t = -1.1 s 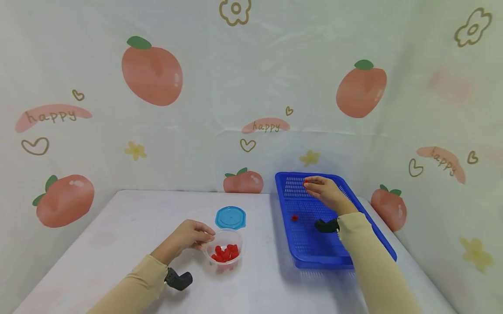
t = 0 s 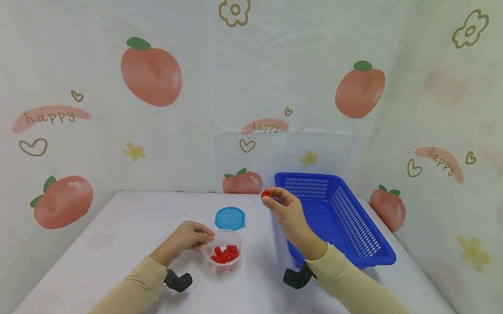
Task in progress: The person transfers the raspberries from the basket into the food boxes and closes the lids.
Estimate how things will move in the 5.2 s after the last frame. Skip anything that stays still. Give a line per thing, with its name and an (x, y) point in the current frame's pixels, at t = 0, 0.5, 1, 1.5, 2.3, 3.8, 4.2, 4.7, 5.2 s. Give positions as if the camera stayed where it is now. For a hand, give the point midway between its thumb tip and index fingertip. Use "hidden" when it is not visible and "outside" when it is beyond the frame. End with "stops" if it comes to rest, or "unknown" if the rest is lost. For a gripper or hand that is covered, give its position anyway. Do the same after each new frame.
red raspberry: (266, 194) (234, 232) (232, 237) (232, 237) hidden hidden hidden hidden hidden
right hand: (261, 196) (230, 234) (226, 240) (226, 239) (227, 238) (298, 170) (292, 194) (293, 214) (293, 221)

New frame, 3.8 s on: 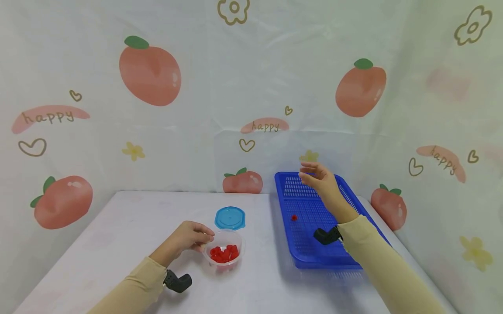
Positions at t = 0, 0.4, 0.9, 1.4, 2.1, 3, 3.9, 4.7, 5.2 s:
red raspberry: (294, 218) (294, 218) (294, 218) (294, 218) (294, 218) (295, 188) (271, 196) (241, 234) (237, 238)
right hand: (299, 170) (292, 193) (294, 214) (293, 220) (293, 223) (291, 191) (266, 197) (236, 236) (232, 240)

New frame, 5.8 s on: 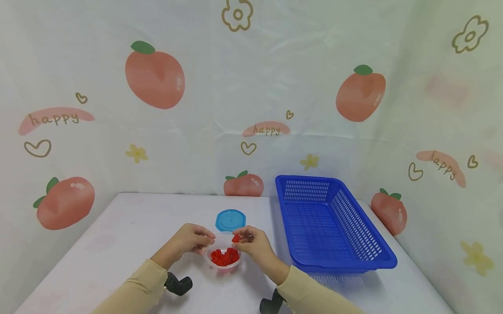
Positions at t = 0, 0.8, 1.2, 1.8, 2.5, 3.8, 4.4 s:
left hand: (211, 241) (211, 241) (211, 241) (211, 242) (208, 221) (212, 210) (212, 213)
right hand: (230, 242) (230, 242) (230, 241) (230, 239) (236, 205) (242, 210) (241, 212)

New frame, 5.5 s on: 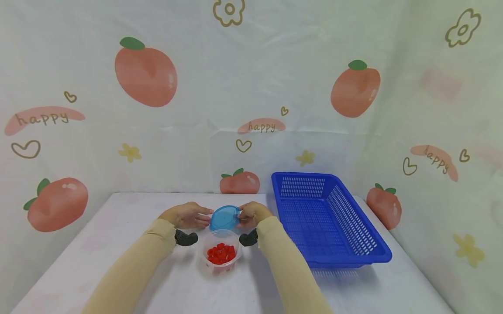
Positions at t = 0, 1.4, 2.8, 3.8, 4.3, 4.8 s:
round blue plastic lid: (225, 219) (226, 211) (221, 237) (221, 245) stops
left hand: (207, 214) (205, 213) (204, 230) (205, 242) stops
right hand: (235, 216) (242, 211) (236, 234) (234, 245) stops

